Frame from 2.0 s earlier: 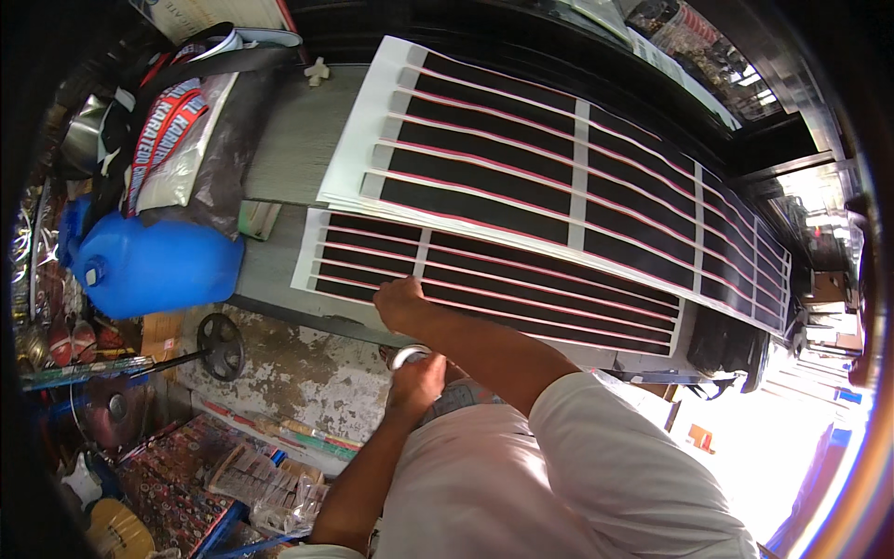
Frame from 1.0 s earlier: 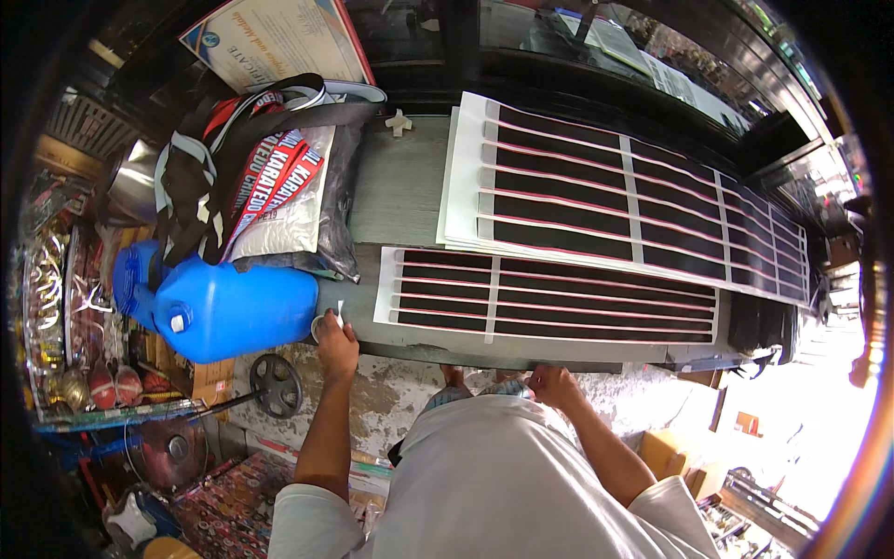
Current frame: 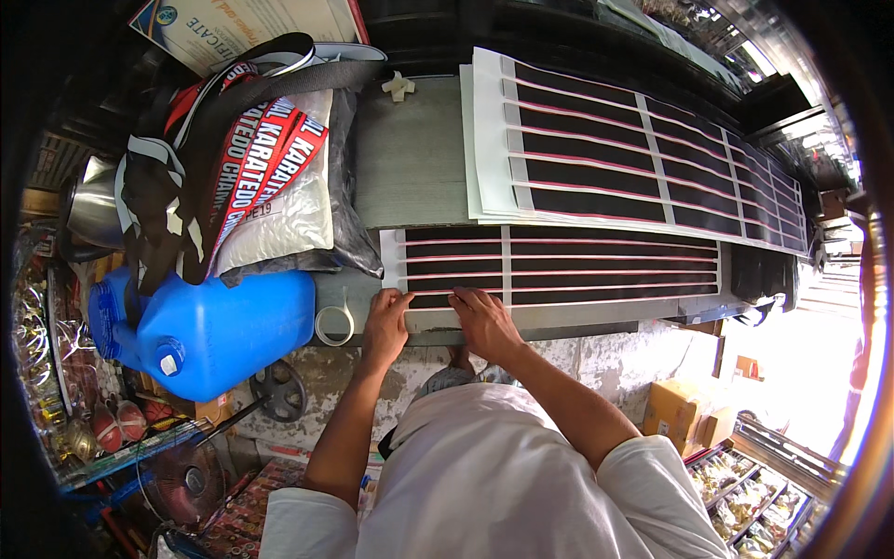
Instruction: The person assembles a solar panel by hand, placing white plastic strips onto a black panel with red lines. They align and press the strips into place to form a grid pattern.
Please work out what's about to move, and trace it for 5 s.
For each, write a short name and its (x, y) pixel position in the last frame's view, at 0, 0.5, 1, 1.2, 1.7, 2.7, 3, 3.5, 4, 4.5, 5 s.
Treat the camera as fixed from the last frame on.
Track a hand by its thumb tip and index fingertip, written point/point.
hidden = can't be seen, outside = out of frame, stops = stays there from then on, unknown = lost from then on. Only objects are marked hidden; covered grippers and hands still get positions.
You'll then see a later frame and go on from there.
left hand: (402, 311)/(411, 295) (414, 310)/(412, 296) (439, 309)/(437, 298) (461, 306)/(462, 294) (430, 303)/(429, 290) (422, 306)/(403, 295) (456, 293)/(398, 295) (480, 290)/(397, 299) unknown
right hand: (466, 322)/(455, 301) (470, 333)/(460, 306) (533, 314)/(525, 297) (525, 305)/(516, 291) (523, 304)/(514, 291) (485, 339)/(477, 304) (524, 307)/(516, 291) (520, 302)/(513, 290) (520, 302)/(512, 292) (521, 303)/(513, 293) (514, 298)/(510, 293)

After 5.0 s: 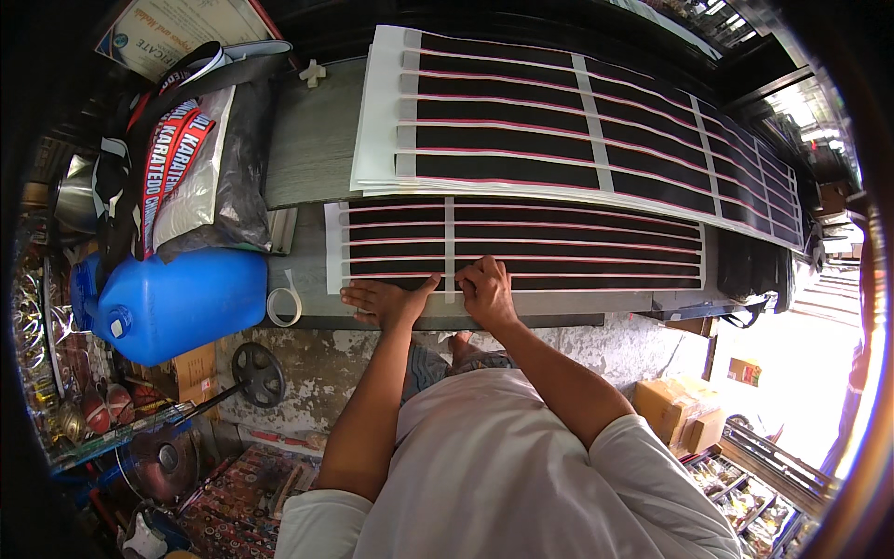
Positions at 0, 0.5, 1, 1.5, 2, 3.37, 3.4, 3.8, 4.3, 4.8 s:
left hand: (437, 277)/(349, 284) (434, 284)/(349, 285) (436, 290)/(351, 286) (403, 288)/(351, 282) (385, 293)/(347, 279) (368, 307)/(352, 288) (368, 307)/(352, 288) (366, 305)/(349, 285) (382, 277)/(376, 260) (379, 278)/(373, 259)
right hand: (465, 284)/(460, 278) (468, 286)/(466, 277) (467, 292)/(462, 277) (474, 290)/(465, 282) (458, 287)/(452, 280) (448, 296)/(447, 292) (450, 296)/(450, 292) (506, 291)/(502, 278) (502, 289)/(495, 277) (478, 276)/(470, 262)

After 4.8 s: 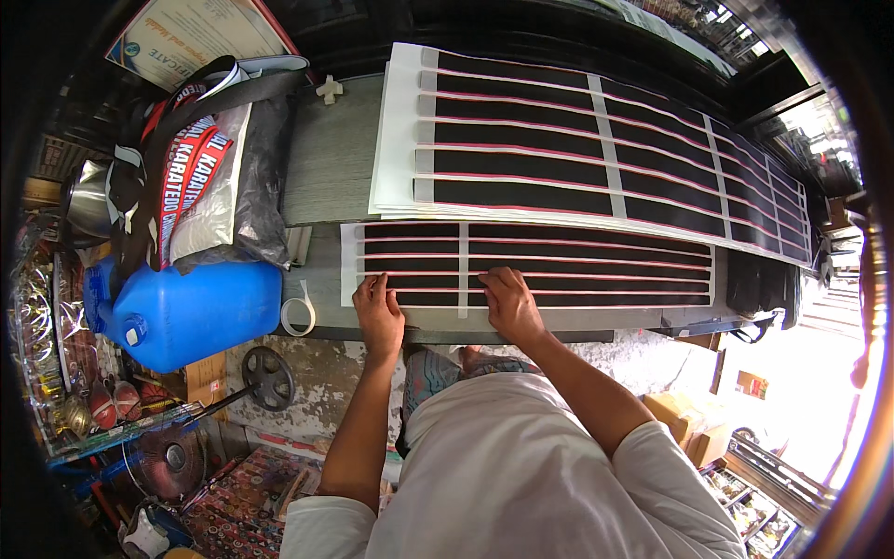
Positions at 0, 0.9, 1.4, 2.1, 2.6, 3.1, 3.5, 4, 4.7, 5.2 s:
left hand: (393, 291)/(387, 272) (453, 289)/(455, 277) (453, 289)/(456, 279) (437, 289)/(436, 280) (375, 287)/(372, 273) (357, 296)/(357, 275) stops
right hand: (491, 292)/(483, 277) (485, 288)/(476, 277) (485, 289)/(477, 279) (490, 290)/(479, 276) (489, 292)/(477, 278) (477, 289)/(471, 278) (468, 289)/(464, 280) (468, 289)/(466, 280) (474, 286)/(467, 278) (480, 285)/(472, 277)

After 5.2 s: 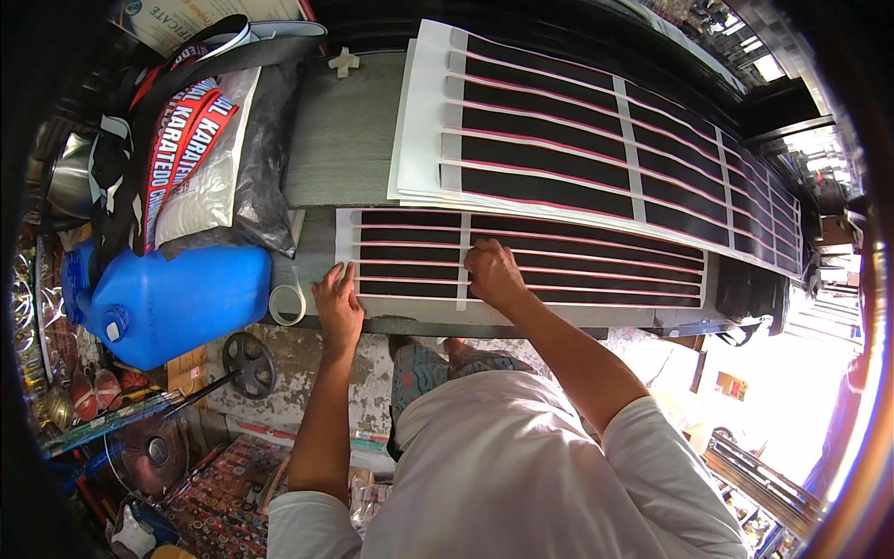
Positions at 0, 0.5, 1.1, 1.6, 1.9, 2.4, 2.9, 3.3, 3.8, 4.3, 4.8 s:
left hand: (348, 291)/(352, 264) (349, 289)/(350, 263) (349, 288)/(351, 262) (350, 290)/(350, 264) (349, 289)/(350, 263) (347, 290)/(350, 263) (348, 288)/(348, 264) (376, 270)/(366, 248) (393, 272)/(371, 243) (386, 275)/(366, 244) (409, 268)/(402, 248)
right hand: (476, 277)/(469, 268) (469, 279)/(464, 268) (460, 287)/(446, 266) (480, 295)/(474, 287) (469, 294)/(461, 286) (476, 295)/(464, 285) (483, 291)/(475, 280) (491, 272)/(482, 256) (483, 270)/(475, 253) stops

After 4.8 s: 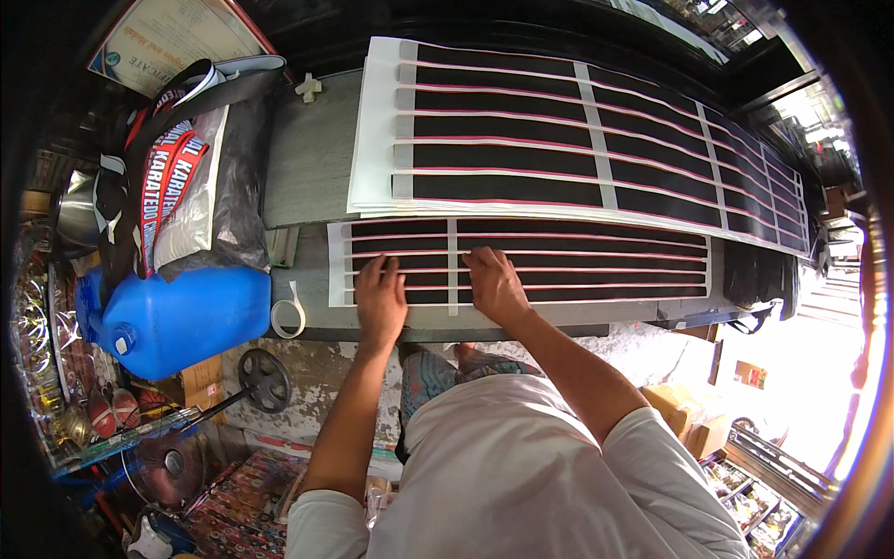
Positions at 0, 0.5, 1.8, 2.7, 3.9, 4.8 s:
left hand: (402, 277)/(394, 258) (441, 267)/(441, 255) (369, 269)/(366, 255) (348, 283)/(346, 263) stops
right hand: (480, 277)/(467, 255) (474, 267)/(465, 256) (472, 262)/(466, 252) (455, 267)/(457, 253) (466, 276)/(458, 271) (463, 268)/(455, 254)

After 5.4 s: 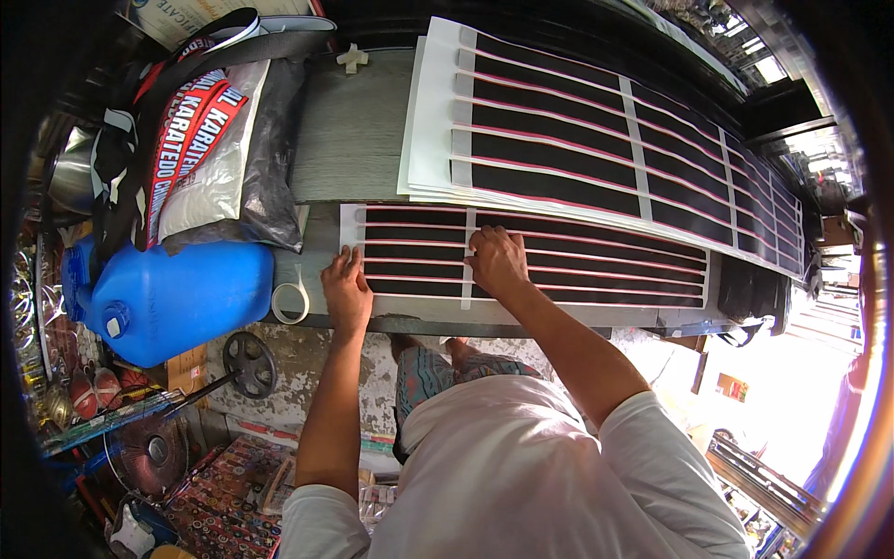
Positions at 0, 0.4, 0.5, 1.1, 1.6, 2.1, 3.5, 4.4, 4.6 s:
left hand: (357, 270)/(357, 247) (359, 271)/(357, 248) (358, 270)/(357, 248) (373, 258)/(361, 236) (379, 250)/(374, 227) (390, 242)/(390, 227) (453, 242)/(444, 229) (445, 247)/(444, 233) (445, 247)/(445, 233)
right hand: (470, 262)/(474, 249) (467, 261)/(474, 250) (469, 261)/(475, 249) (517, 270)/(514, 254) (513, 265)/(509, 250) (513, 266)/(508, 251) (489, 266)/(483, 247) (475, 249)/(471, 234) (474, 249)/(468, 236)

